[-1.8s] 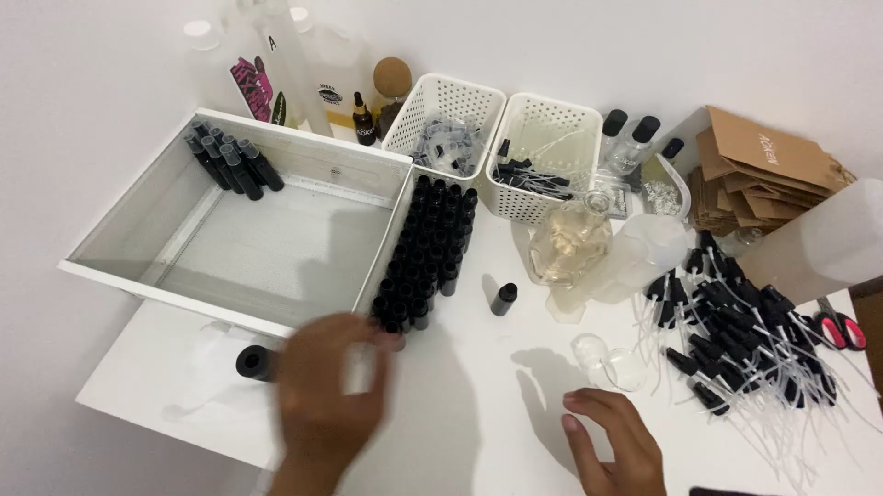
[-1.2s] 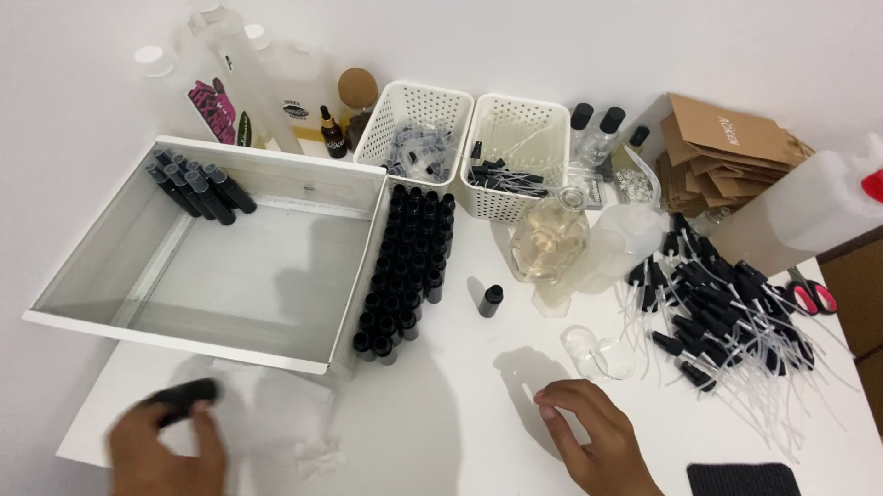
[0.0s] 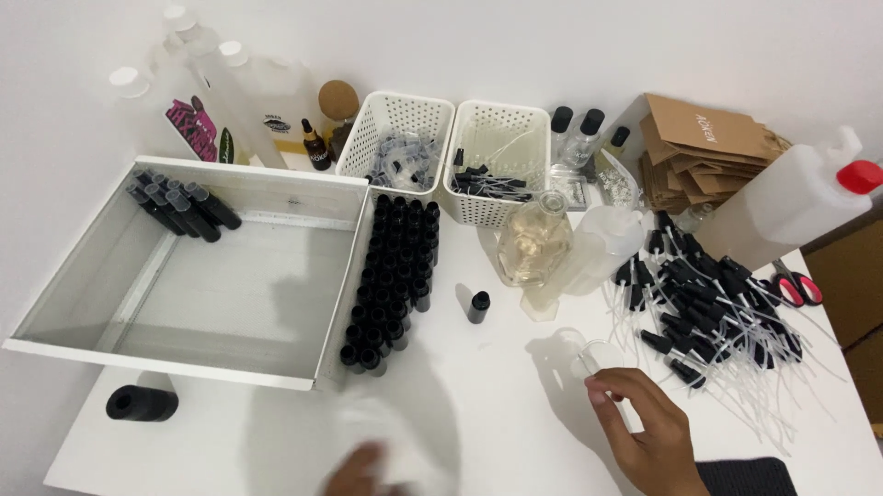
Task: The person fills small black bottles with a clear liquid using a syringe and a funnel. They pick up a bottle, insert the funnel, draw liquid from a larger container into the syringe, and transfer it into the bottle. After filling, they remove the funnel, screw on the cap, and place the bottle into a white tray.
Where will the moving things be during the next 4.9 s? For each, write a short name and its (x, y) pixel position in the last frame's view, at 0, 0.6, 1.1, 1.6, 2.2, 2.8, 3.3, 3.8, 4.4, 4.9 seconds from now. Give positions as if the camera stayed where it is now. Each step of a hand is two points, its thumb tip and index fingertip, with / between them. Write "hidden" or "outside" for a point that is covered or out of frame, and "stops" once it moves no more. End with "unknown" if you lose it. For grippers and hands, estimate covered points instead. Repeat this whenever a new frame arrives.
thick black hollow cylinder: (142, 404) (142, 404) (142, 404) (142, 404) (142, 404) (96, 413) (203, 425) (218, 420) stops
white tissue: (393, 448) (476, 351) (465, 392) (274, 440) (259, 417) stops
small glass beaker: (590, 358) (590, 358) (590, 358) (590, 358) (590, 358) (590, 358) (590, 358) (566, 344) (585, 398) (607, 407)
left hand: (356, 477)/(369, 448) (489, 386)/(494, 368) (481, 417)/(486, 415) (269, 460)/(249, 430) (187, 427)/(146, 431) (136, 396)/(86, 396) (238, 416)/(185, 400) (452, 408)/(433, 374) (488, 321)/(478, 291) (482, 320)/(481, 300)
right hand: (599, 396)/(589, 384) (611, 400)/(602, 394) (609, 397)/(602, 390) (613, 393)/(607, 383) (624, 392)/(618, 383) (630, 393)/(624, 383) (601, 388)/(607, 355) (572, 379)/(595, 332) (587, 428)/(588, 382) (608, 438)/(604, 399)

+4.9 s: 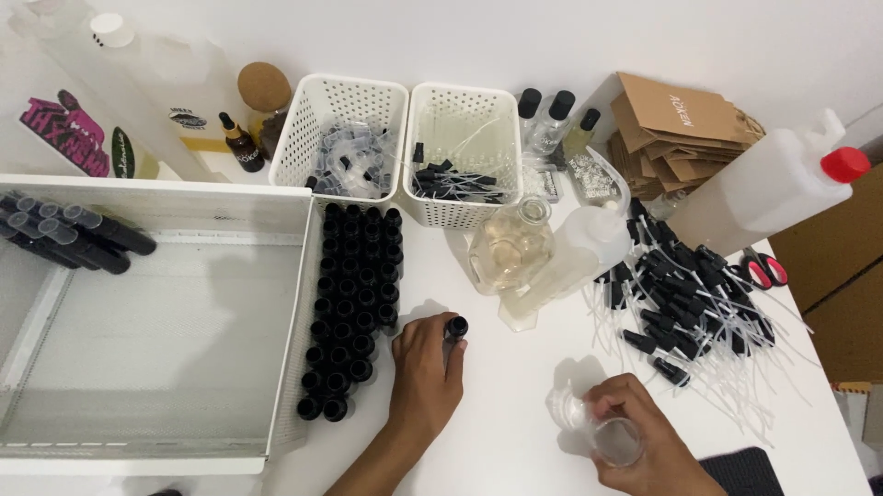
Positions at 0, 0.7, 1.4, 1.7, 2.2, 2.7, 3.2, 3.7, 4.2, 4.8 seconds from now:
small black bottle: (454, 332) (457, 332) (457, 334) (456, 336) (463, 337) (465, 339) (484, 357) (493, 365) (477, 357) (464, 367)
black spray pump with dip tube: (639, 342) (639, 342) (635, 345) (654, 328) (670, 346) (584, 338) (538, 345) (533, 353) (518, 345) (492, 357)
left hand: (459, 345)/(457, 322) (466, 347)/(460, 325) (464, 349)/(463, 321) (465, 350)/(463, 324) (465, 352)/(466, 328) (466, 356)/(466, 329) (474, 377)/(482, 341) (481, 383)/(491, 345) (469, 374)/(478, 335) (466, 380)/(467, 338)
right hand: (601, 457)/(596, 418) (583, 458)/(579, 393) (642, 359)/(636, 328) (651, 344)/(653, 306) (669, 364)/(688, 326) (583, 355)/(589, 324) (538, 361)/(548, 342) (525, 366)/(526, 351) (516, 360)/(517, 338) (488, 376)/(472, 340)

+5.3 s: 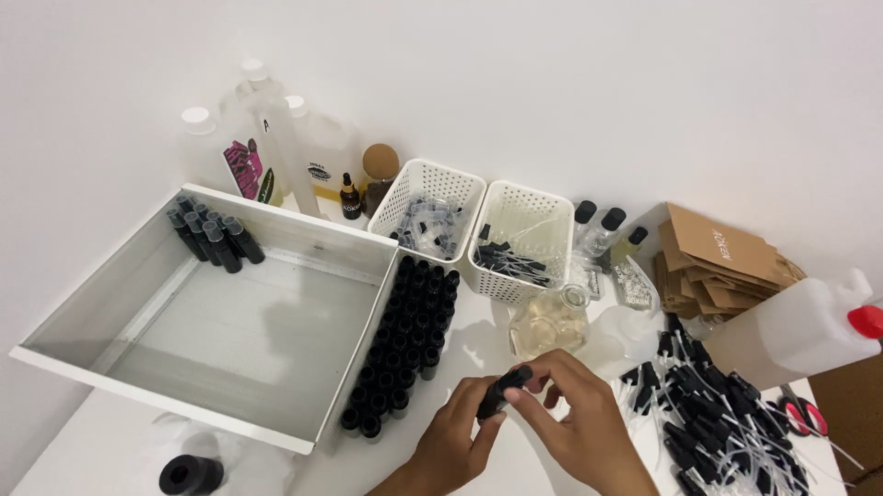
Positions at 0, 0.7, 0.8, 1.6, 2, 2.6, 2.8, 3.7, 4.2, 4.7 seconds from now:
small black bottle: (494, 398) (505, 397) (508, 396) (522, 400) (532, 396) (538, 394) (533, 393) (541, 399) (535, 429) (539, 432)
black spray pump with dip tube: (517, 376) (534, 362) (533, 362) (542, 361) (553, 362) (539, 349) (534, 348) (532, 350) (529, 400) hidden
small clear plastic cap: hidden hidden hidden hidden hidden hidden hidden (527, 308) (539, 405) (543, 427)
left hand: (495, 413)/(499, 380) (513, 418)/(515, 385) (518, 416)/(519, 393) (538, 422)/(536, 408) (549, 411)/(536, 369) (403, 226)/(410, 225) (409, 221)/(412, 221) (509, 311)/(535, 291) (543, 424)/(537, 380) (557, 448)/(555, 419)
right hand: (512, 391)/(521, 384) (541, 382)/(514, 348) (537, 379)/(510, 356) (549, 381)/(515, 371) (554, 379)/(522, 366) (543, 370)/(527, 358) (536, 370)/(522, 362) (544, 371)/(514, 368) (545, 383)/(520, 426) (546, 410)/(526, 439)

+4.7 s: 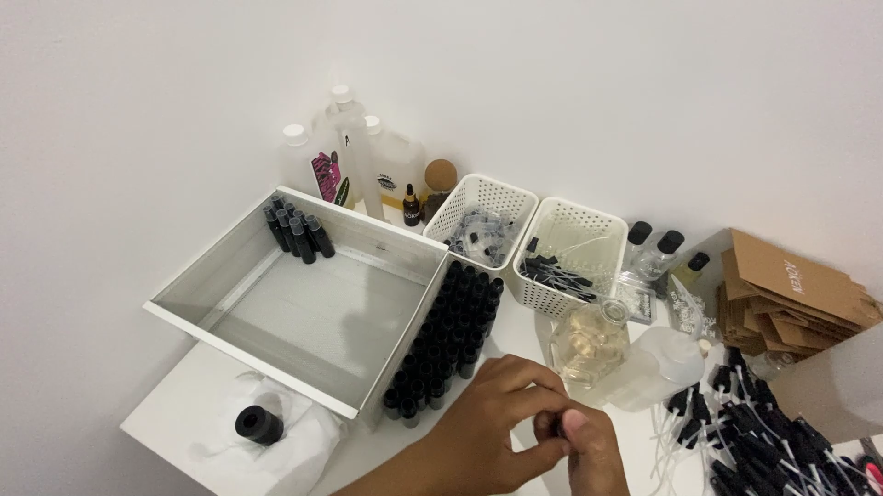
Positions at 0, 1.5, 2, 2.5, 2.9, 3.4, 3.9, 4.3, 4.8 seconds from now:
small black bottle: (560, 433) (303, 240) (315, 254) stops
small clear plastic cap: (561, 426) (303, 223) (306, 236) stops
translucent measuring cylinder: (617, 382) (617, 382) (617, 382) (579, 397) (551, 382) (542, 376) (542, 377) (549, 386) (552, 390)
clear glass bottle of pale liquid: (589, 340) (589, 340) (589, 340) (589, 340) (589, 340) (589, 335) (588, 389) (603, 428) (620, 430)
left hand: (568, 441)/(569, 413) (312, 238)/(292, 222) (427, 299)/(416, 287) (555, 435)/(553, 398) (533, 418)/(531, 397) (517, 405)/(516, 390) (515, 405)/(516, 385) (525, 421)/(528, 391) (529, 422)/(530, 392)
right hand: (569, 413)/(548, 440) (602, 382)/(545, 387) (684, 385)/(683, 362) (591, 395)/(601, 365) (586, 390)/(603, 353) (558, 350)/(636, 299) (549, 404)/(613, 366) (581, 464)/(644, 395) (601, 454)/(638, 399)

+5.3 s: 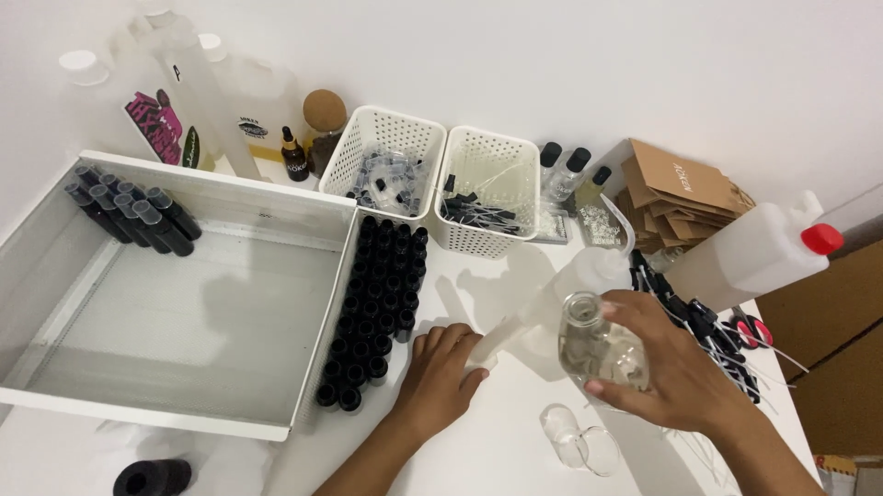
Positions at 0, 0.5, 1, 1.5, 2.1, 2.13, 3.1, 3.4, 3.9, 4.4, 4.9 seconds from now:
right hand: (593, 390)/(599, 308) (584, 378)/(571, 307) (593, 375)/(573, 301) (600, 376)/(572, 300) stops

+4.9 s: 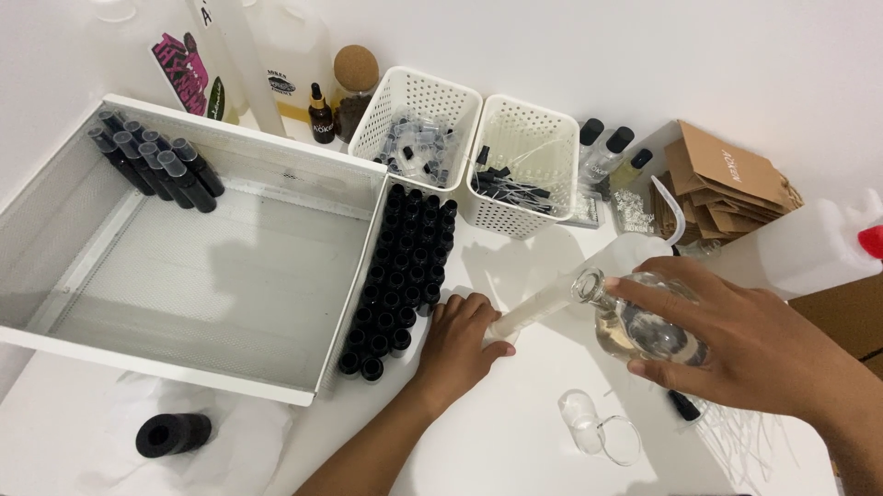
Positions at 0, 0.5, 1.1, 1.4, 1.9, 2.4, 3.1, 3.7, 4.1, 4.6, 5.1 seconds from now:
clear glass bottle of pale liquid: (646, 320) (645, 320) (646, 320) (646, 321) (645, 320) (613, 327) (564, 298) (550, 270) stops
plastic squeeze wash bottle with bent spout: (631, 255) (631, 255) (631, 255) (631, 255) (631, 255) (631, 255) (631, 255) (631, 255) (631, 255) (641, 269) (714, 354)
right hand: (640, 367)/(611, 282) (642, 369)/(611, 282) (641, 368)/(611, 284) (641, 368)/(609, 284) (641, 368)/(611, 284) (606, 372)/(604, 281) (559, 331)/(578, 259) (560, 307)/(592, 226) (649, 287)/(697, 272) (610, 282)/(665, 253) (695, 385)/(717, 296)

